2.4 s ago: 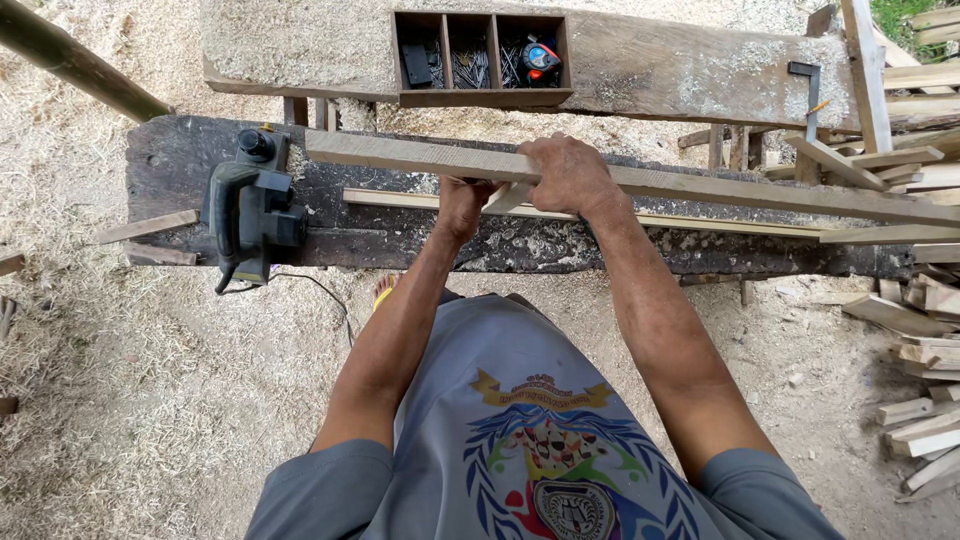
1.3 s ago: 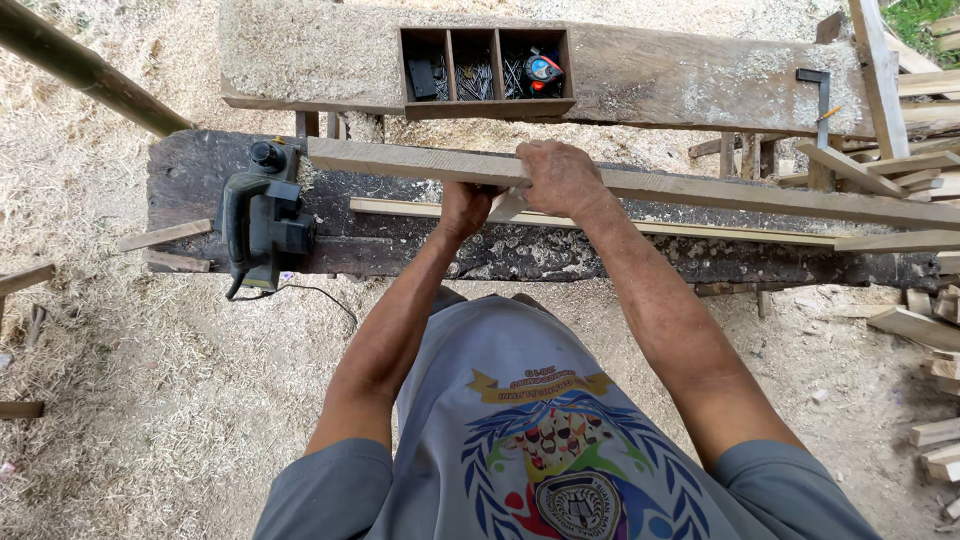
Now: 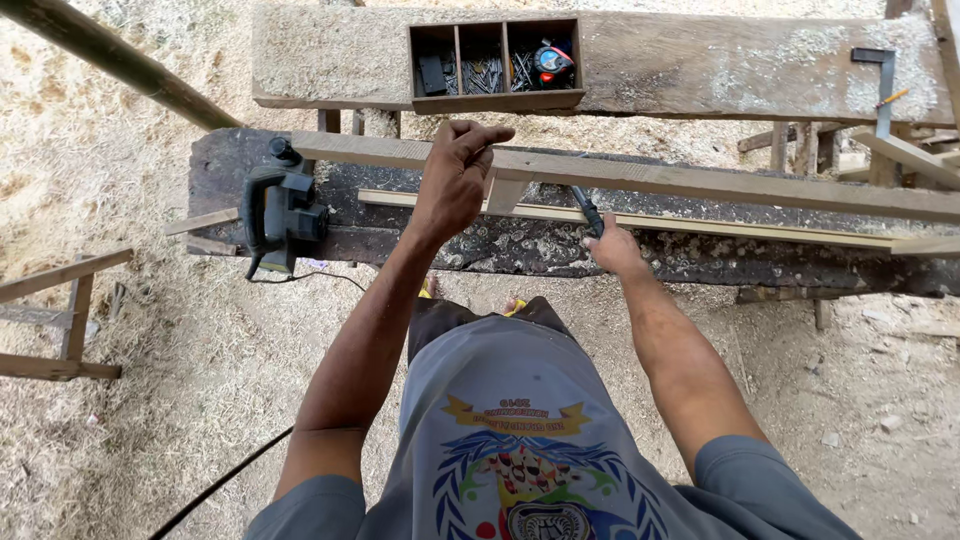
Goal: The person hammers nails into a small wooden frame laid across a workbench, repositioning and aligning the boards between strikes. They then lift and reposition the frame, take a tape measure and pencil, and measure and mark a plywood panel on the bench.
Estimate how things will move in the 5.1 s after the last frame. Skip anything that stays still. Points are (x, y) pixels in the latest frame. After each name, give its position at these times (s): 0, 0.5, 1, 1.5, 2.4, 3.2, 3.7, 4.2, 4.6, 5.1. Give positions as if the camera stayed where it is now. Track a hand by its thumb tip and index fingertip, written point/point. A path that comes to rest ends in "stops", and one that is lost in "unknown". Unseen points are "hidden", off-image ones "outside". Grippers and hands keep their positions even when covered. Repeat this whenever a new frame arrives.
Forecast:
black claw hammer: (590, 212) (576, 265) (592, 271) (633, 207) (721, 189) (566, 201) (612, 175) (888, 330) (580, 175) (562, 204)
small steel nail: hidden hidden (509, 151) (513, 146) (516, 148) (519, 142) (523, 135) (521, 143) stops
left hand: (490, 145)/(511, 133) (507, 135)/(510, 124) (515, 134)/(520, 128) (521, 127)/(526, 124) (523, 130)/(531, 129) (518, 128)/(519, 141) (522, 129)/(527, 130) (491, 116)/(507, 104) (485, 125)/(505, 90) (482, 174)/(464, 166)
right hand: (581, 235)/(608, 206) (583, 282)/(583, 298) (590, 327)/(585, 290) (641, 250)/(622, 265) (693, 243)/(653, 247) (565, 221)/(574, 249) (600, 200)/(588, 219) (918, 297)/(746, 247) (592, 217)/(590, 246) (564, 220)/(573, 254)

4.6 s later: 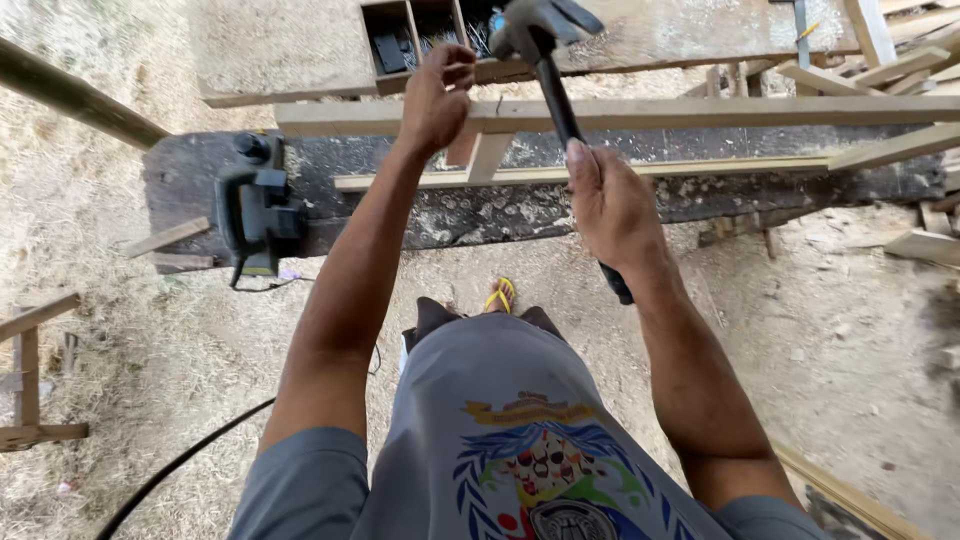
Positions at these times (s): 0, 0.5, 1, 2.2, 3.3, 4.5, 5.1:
black claw hammer: (566, 126) (551, 156) (561, 144) (554, 158) (546, 167) (575, 50) (546, 43)
left hand: (457, 99)/(472, 62) (460, 148)/(441, 143) (445, 140)/(436, 140) (439, 145)/(436, 150) (441, 139)/(439, 143) (493, 76)/(471, 87) (476, 57)/(473, 63)
right hand: (583, 162)/(582, 195) (558, 169)/(566, 205) (572, 170)/(569, 197) (563, 183)/(560, 214) (553, 177)/(550, 197) (542, 71)/(559, 91) (514, 67)/(522, 81)

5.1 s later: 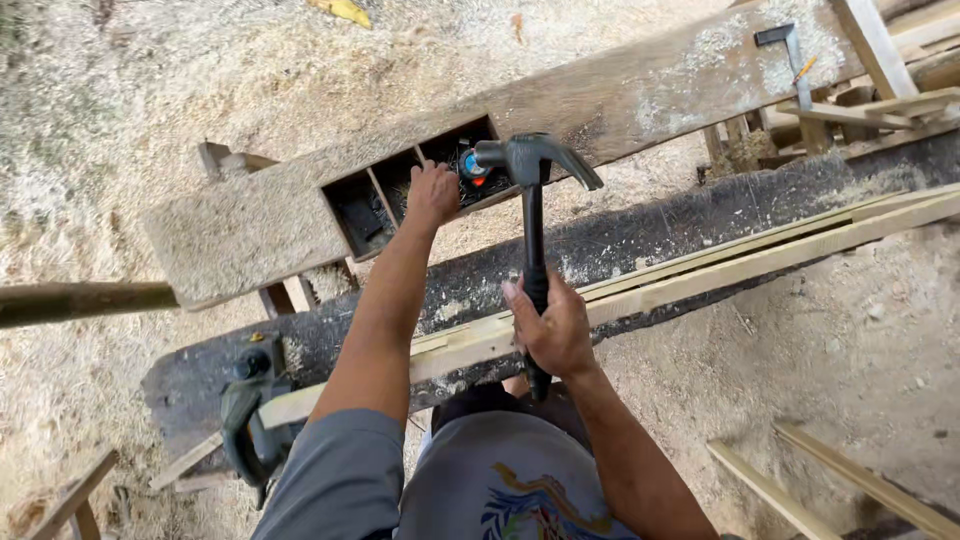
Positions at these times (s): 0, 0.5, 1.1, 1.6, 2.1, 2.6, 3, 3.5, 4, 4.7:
black claw hammer: (534, 252) (546, 264) (553, 244) (544, 273) (634, 437) (620, 451) outside outside (671, 453) (612, 381)
long wooden frame: (660, 291) (660, 291) (660, 291) (684, 371) outside stops
metal nail punch: hidden hidden hidden (492, 336) (491, 319) (500, 320) (503, 320) (496, 313) stops
left hand: (454, 184)/(451, 188) (467, 179)/(464, 177) (499, 191)/(492, 176) (507, 334)/(506, 328) (500, 326)/(497, 332) (506, 324)/(502, 327) (508, 325)/(502, 327) (502, 319)/(499, 319) stops
right hand: (505, 289)/(517, 294) (516, 301)/(526, 310) (523, 283)/(534, 285) (557, 288)/(532, 295) (655, 472)/(640, 449) (628, 492)/(622, 453) outside outside (709, 516)/(692, 474) (608, 398)/(615, 394)

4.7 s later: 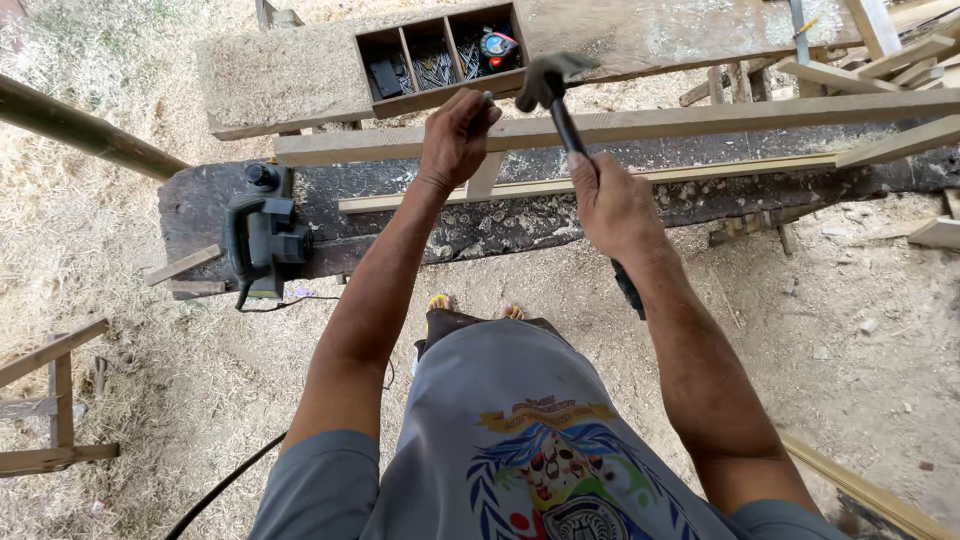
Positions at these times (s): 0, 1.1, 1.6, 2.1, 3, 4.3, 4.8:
black claw hammer: (579, 159) (564, 179) (593, 141) (594, 116) (623, 111) (610, 174) (608, 179)
metal nail punch: (486, 104) (497, 96) (506, 103) (513, 102) (515, 105) (508, 109) (448, 78)
left hand: (494, 109)/(483, 112) (500, 115)/(500, 114) (512, 118)/(510, 116) (513, 116)/(513, 114) (516, 117)/(513, 116) (499, 107)/(500, 113) (448, 72)/(468, 79)
right hand: (573, 162)/(582, 190) (558, 180)/(570, 199) (602, 150)/(599, 181) (610, 142)/(617, 172) (616, 134)/(612, 148) (607, 176)/(614, 196) (606, 177)/(605, 198)

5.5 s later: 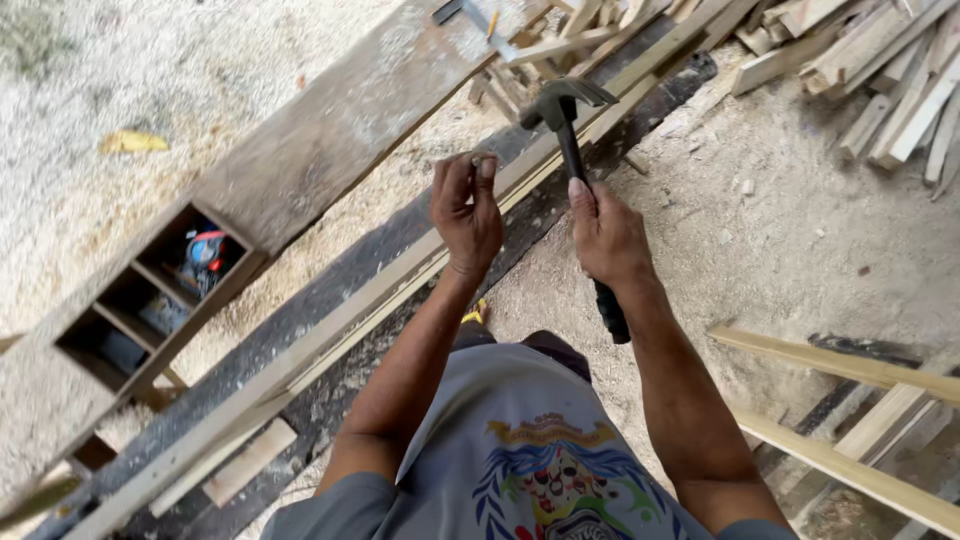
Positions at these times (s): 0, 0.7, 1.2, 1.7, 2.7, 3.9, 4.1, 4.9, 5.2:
black claw hammer: (579, 183) (801, 40) (736, 65) (736, 63) (753, 37) outside outside outside outside
long wooden frame: (413, 258) (413, 258) (413, 258) (458, 212) (727, 65) stops
metal nail punch: (475, 170) (628, 7) (582, 29) (601, 19) outside outside stops
left hand: (486, 157)/(488, 153) outside/(635, 14) (595, 23)/(591, 41) (615, 87)/(609, 91) (660, 5)/(657, 3) stops
right hand: (574, 183)/(575, 209) (813, 47)/(800, 73) (744, 68)/(736, 83) (741, 64)/(730, 77) (763, 38)/(745, 53) outside outside outside outside

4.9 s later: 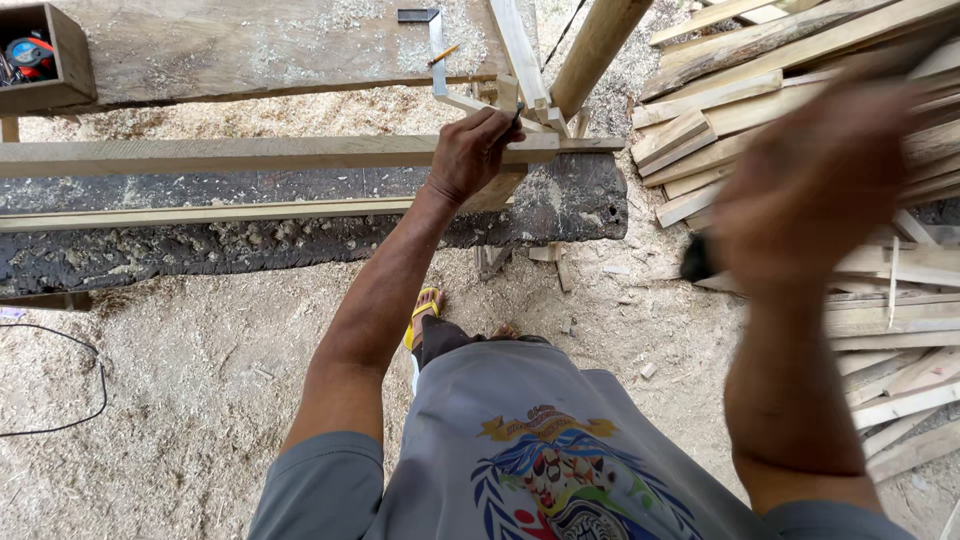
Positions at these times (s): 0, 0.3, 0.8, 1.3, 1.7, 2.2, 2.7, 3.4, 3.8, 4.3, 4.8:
black claw hammer: (810, 135) (743, 89) (746, 93) (680, 115) (595, 158) (557, 143) (549, 147) (538, 146) (544, 146) (547, 149) (560, 146)
long wooden frame: (202, 154) (202, 154) (202, 154) (202, 154) (202, 154) (233, 147) (235, 153) (257, 157) (232, 151) (226, 152) (216, 155)
metal nail punch: (516, 116) (517, 117) (521, 116) (519, 121) (518, 128) (505, 117) (495, 116) hidden hidden (460, 58) (471, 107)
left hand: (521, 135)/(515, 130) (521, 133)/(515, 127) (525, 132)/(521, 126) (524, 135)/(517, 129) (522, 137)/(516, 132) (517, 117)/(510, 120) (511, 117)/(518, 122) (489, 49)/(479, 75) (528, 116)/(523, 120) (491, 78)/(490, 90) (479, 123)/(484, 122)
right hand: (728, 120)/(714, 97) (754, 160)/(728, 157) (761, 129)/(736, 157) (687, 157)/(678, 183) (593, 174)/(596, 196) (534, 129)/(544, 137) (524, 140)/(544, 134) (520, 137)/(543, 118) (521, 134)/(542, 126) (528, 138)/(545, 132) (540, 132)/(559, 133)

